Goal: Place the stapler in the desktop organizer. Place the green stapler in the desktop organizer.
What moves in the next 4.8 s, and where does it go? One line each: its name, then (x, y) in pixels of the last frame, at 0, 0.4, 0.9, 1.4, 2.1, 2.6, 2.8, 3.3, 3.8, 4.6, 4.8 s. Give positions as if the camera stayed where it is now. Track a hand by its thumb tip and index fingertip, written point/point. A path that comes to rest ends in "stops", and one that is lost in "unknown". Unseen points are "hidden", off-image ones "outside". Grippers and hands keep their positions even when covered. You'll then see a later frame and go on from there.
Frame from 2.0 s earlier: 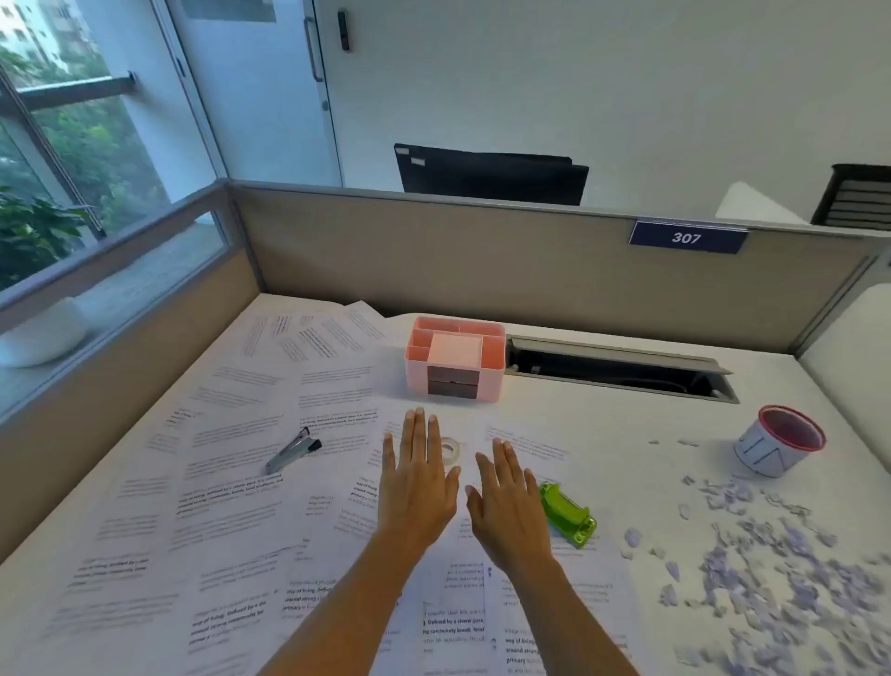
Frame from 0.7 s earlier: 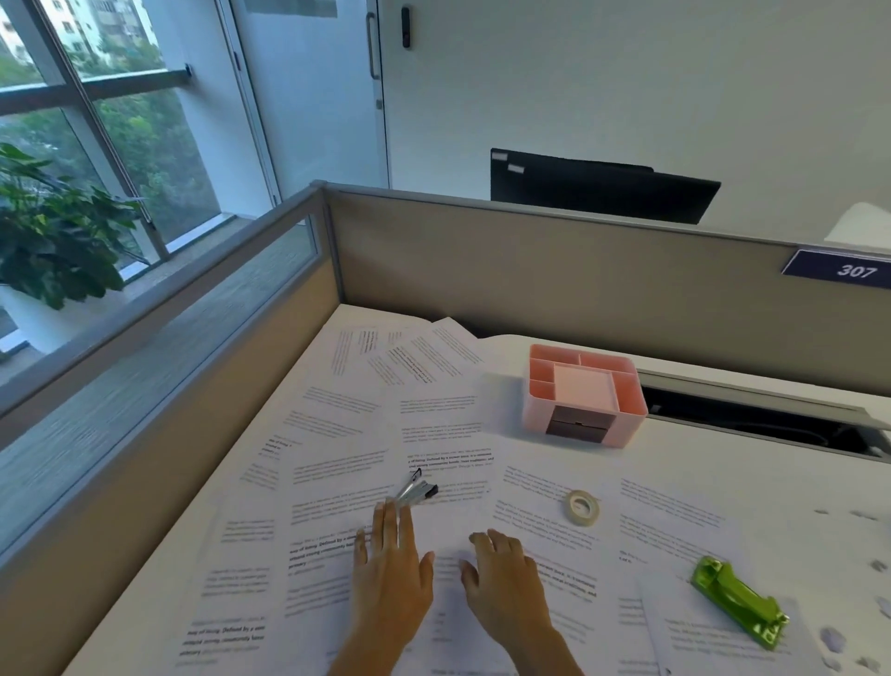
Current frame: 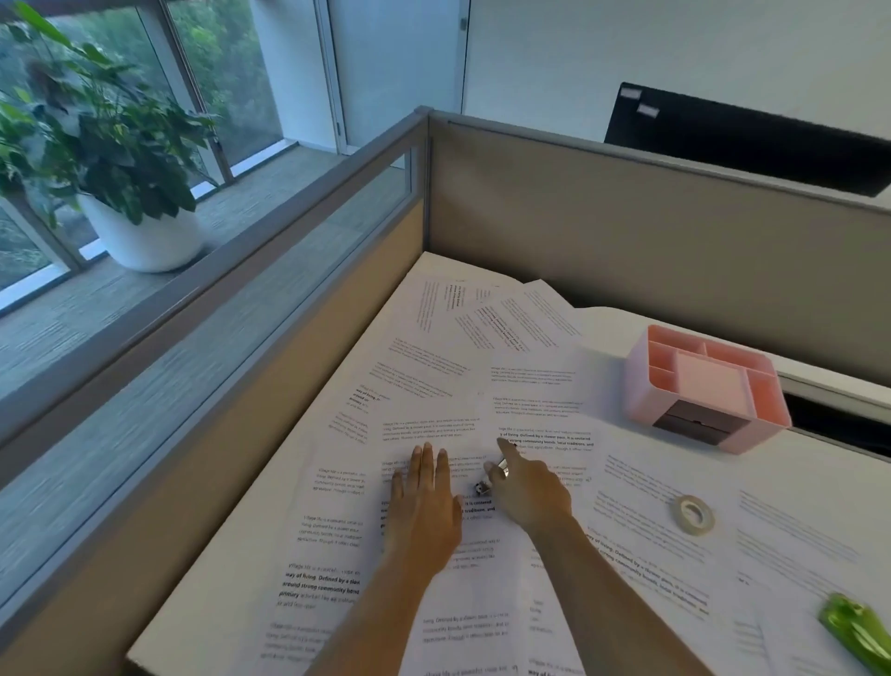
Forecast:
small silver and black stapler: (494, 475) (501, 480) (543, 484) (674, 486) (704, 371) (671, 375) (665, 376) stops
left hand: (457, 489)/(437, 441) (457, 482)/(441, 439) (489, 486)/(476, 444) (578, 514)/(562, 467) (616, 513)/(586, 469) (619, 511)/(587, 467) (617, 511)/(587, 467) (617, 512)/(586, 468) (616, 512)/(585, 468) (635, 522)/(602, 476) (681, 548)/(659, 499)
right hand: (491, 457)/(500, 435) (502, 460)/(510, 458) (545, 482)/(563, 444) (669, 487)/(686, 473) (701, 371)/(716, 349) (668, 387)/(676, 363) (662, 383)/(667, 366) (663, 384)/(666, 366) (703, 408)/(706, 380) (855, 619)/(876, 602) (867, 642)/outside

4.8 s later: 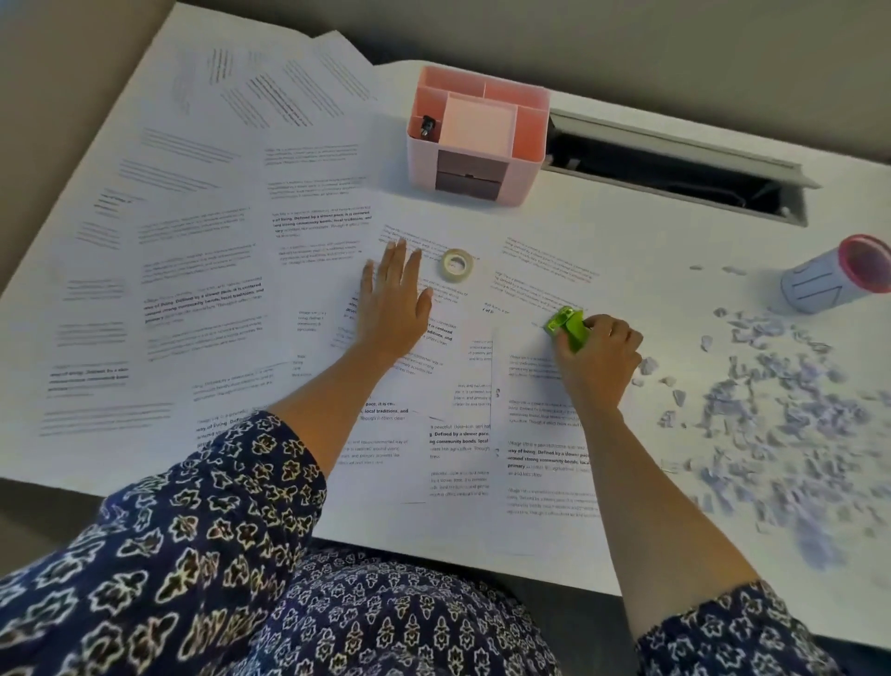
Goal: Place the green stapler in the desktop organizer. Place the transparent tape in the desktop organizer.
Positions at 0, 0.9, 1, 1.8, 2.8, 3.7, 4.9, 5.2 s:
green stapler: (571, 328) (551, 292) (533, 281) (490, 230) (541, 125) (530, 144) stops
roll of transparent tape: (457, 263) (457, 263) (457, 263) (457, 263) (457, 263) (457, 263) (454, 186) (479, 129)
left hand: (425, 290)/(412, 252) (542, 272)/(541, 289) (526, 258)/(528, 267) (481, 205)/(488, 201) (521, 130)/(530, 114) (454, 156)/(470, 150) (415, 261)/(404, 230) (415, 262)/(405, 230)
right hand: (565, 334)/(592, 327) (564, 277)/(566, 284) (541, 267)/(549, 273) (503, 202)/(501, 200) (559, 100)/(562, 112) (543, 135)/(556, 135) (442, 189)/(453, 157) (463, 139)/(484, 99)

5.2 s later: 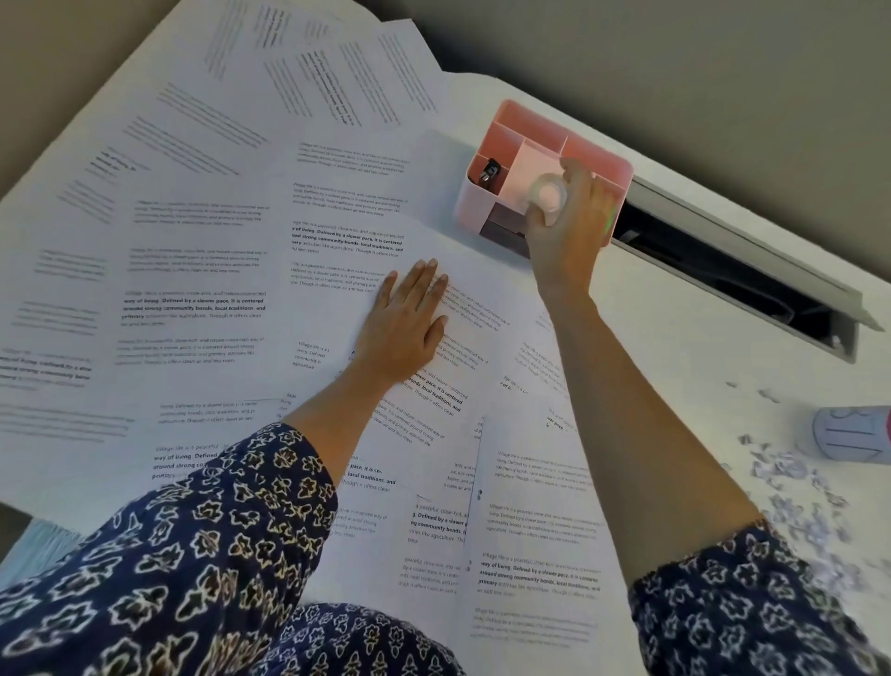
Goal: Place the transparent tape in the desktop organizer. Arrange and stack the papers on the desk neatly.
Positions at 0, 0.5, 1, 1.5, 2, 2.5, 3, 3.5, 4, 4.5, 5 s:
bunch of printed paper sheets: (540, 557) (540, 557) (540, 557) (540, 557) (540, 557) (543, 567) (545, 570) (545, 508) (534, 461) (441, 412) (416, 373)
left hand: (440, 315)/(436, 275) (440, 315)/(436, 275) (439, 315)/(436, 274) (434, 323)/(437, 280) (423, 382)/(428, 342) (493, 487)/(505, 411) (499, 469)/(499, 403) (422, 415)/(429, 380) (404, 400)/(410, 375) (390, 350)/(383, 325) (367, 338)/(355, 308)
right hand: (529, 204)/(565, 165) (532, 197)/(564, 164) (528, 192)/(559, 167) (534, 244)/(555, 223) (533, 380)/(544, 357) (585, 469)/(621, 445) (612, 504)/(611, 501) (631, 458)/(626, 453) (630, 425)/(629, 410) (533, 359)/(553, 350) (493, 362)/(534, 333)

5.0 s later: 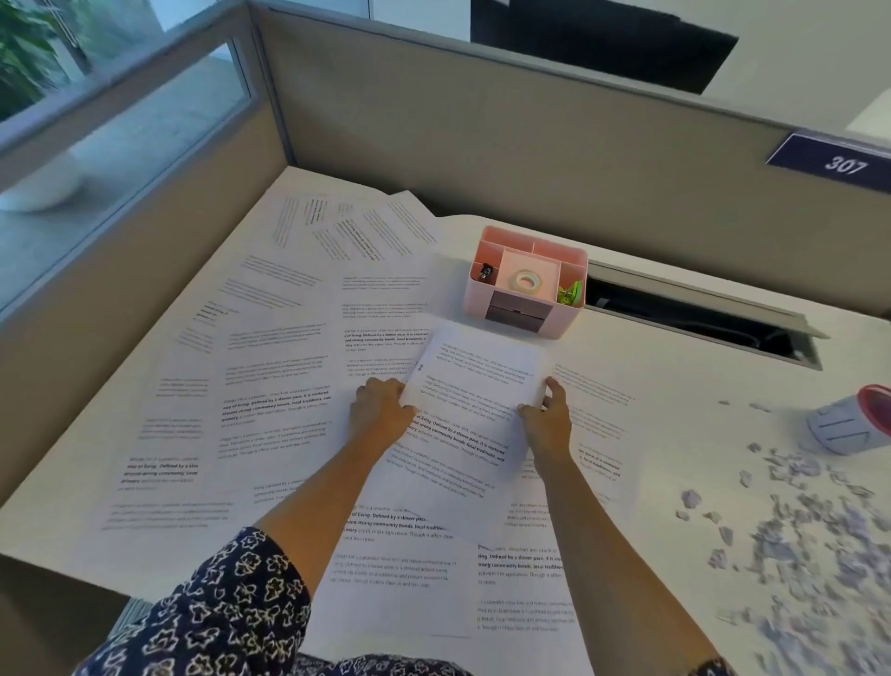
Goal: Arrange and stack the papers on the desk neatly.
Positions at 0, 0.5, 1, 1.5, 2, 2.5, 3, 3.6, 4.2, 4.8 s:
bunch of printed paper sheets: (459, 425) (452, 430) (468, 422) (527, 476) (544, 506) (536, 505) (587, 494) (630, 427) (692, 381) (674, 388)
left hand: (415, 406)/(401, 386) (413, 407)/(396, 373) (429, 392)/(427, 378) (472, 433)/(466, 420) (466, 461)/(462, 414) (458, 460)/(456, 413) (456, 462)/(454, 415) (561, 410)/(548, 394) (610, 332)/(601, 307) (584, 381)/(585, 342)
right hand: (519, 407)/(546, 381) (515, 413)/(538, 384) (527, 409)/(552, 389) (582, 455)/(589, 445) (572, 483)/(628, 467) (568, 486)/(583, 477) (624, 491)/(629, 465) (664, 447)/(669, 417) (732, 378)/(742, 354) (701, 417)/(705, 375)

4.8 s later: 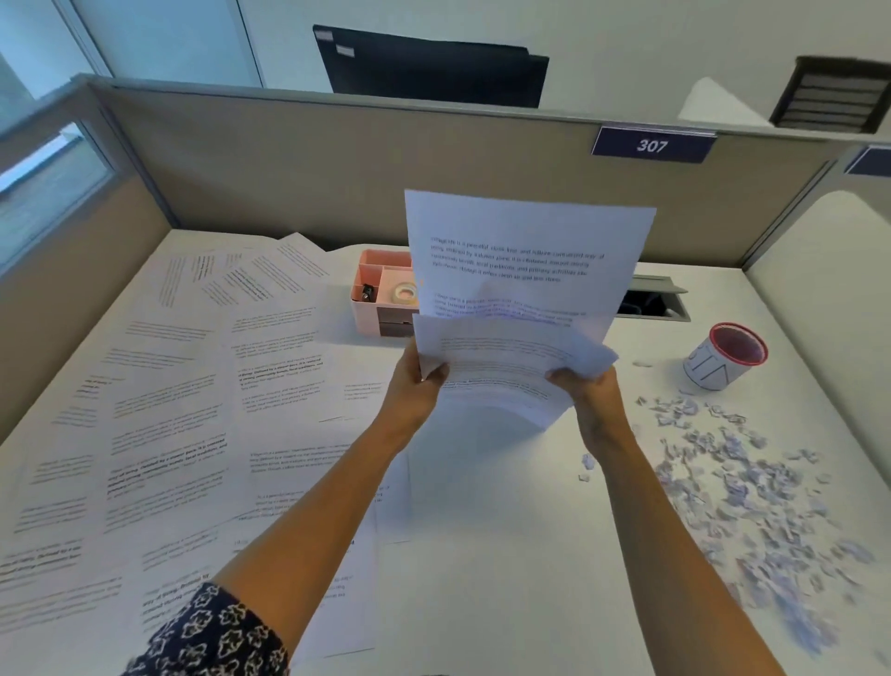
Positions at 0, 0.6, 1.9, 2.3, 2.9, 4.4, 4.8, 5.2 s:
bunch of printed paper sheets: (508, 355) (505, 362) (479, 463) (495, 470) (496, 471) (513, 470) stops
bunch of printed paper sheets: (167, 453) (167, 453) (167, 453) (167, 453) (167, 453) (162, 458) (192, 470) (231, 481)
left hand: (447, 370)/(443, 334) (451, 361)/(449, 333) (420, 459)/(422, 451) (433, 466)/(439, 450) (388, 452)/(393, 432) (181, 514)/(171, 468) (204, 528)/(198, 478) (205, 504)/(220, 464)
right hand: (546, 377)/(548, 340) (550, 380)/(555, 345) (541, 466)/(532, 464) (587, 468)/(586, 463) (513, 446)/(518, 424) (274, 487)/(321, 454) (285, 475)/(319, 454) (297, 474)/(339, 455)

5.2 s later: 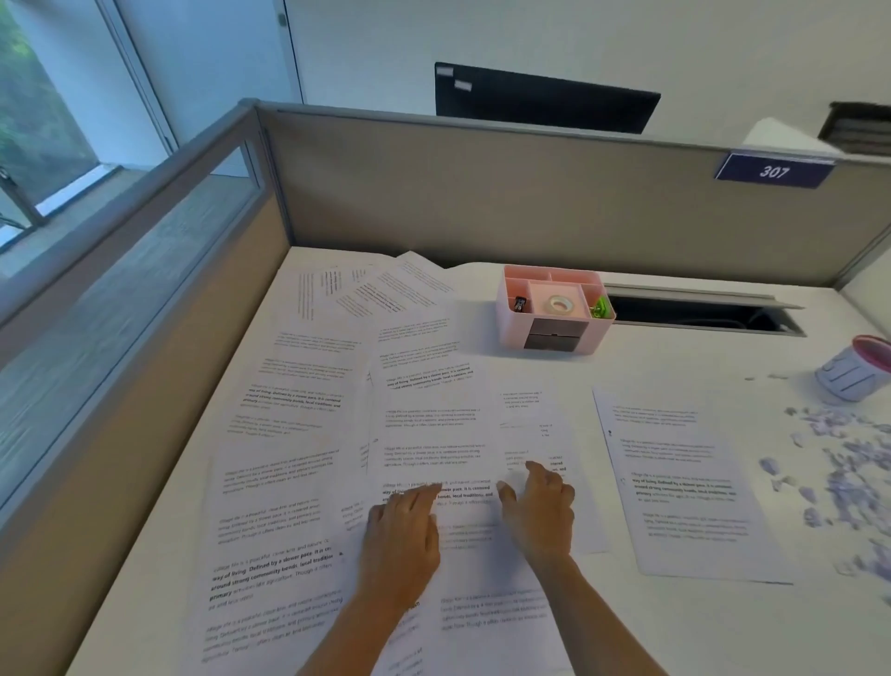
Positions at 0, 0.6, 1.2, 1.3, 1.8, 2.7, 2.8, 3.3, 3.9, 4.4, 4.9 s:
bunch of printed paper sheets: (439, 488) (465, 494) (481, 499) (482, 499) (496, 497) (537, 489) (545, 468) (556, 460) (565, 388) (555, 368) (578, 345)
left hand: (434, 509)/(436, 469) (458, 526)/(435, 479) (442, 519)/(421, 481) (441, 521)/(419, 481) (436, 513)/(409, 476) (481, 468)/(447, 448) (484, 447)/(456, 430) (479, 435)/(480, 424) (484, 388)/(487, 363) (499, 377)/(489, 340) (507, 352)/(508, 329)
right hand: (502, 480)/(532, 462) (494, 492)/(549, 463) (505, 502)/(578, 461) (509, 501)/(578, 464) (537, 498)/(547, 487) (592, 493)/(585, 471) (599, 485)/(593, 462) (610, 470)/(603, 441) (613, 411)/(592, 397) (617, 384)/(601, 365) (625, 387)/(619, 355)

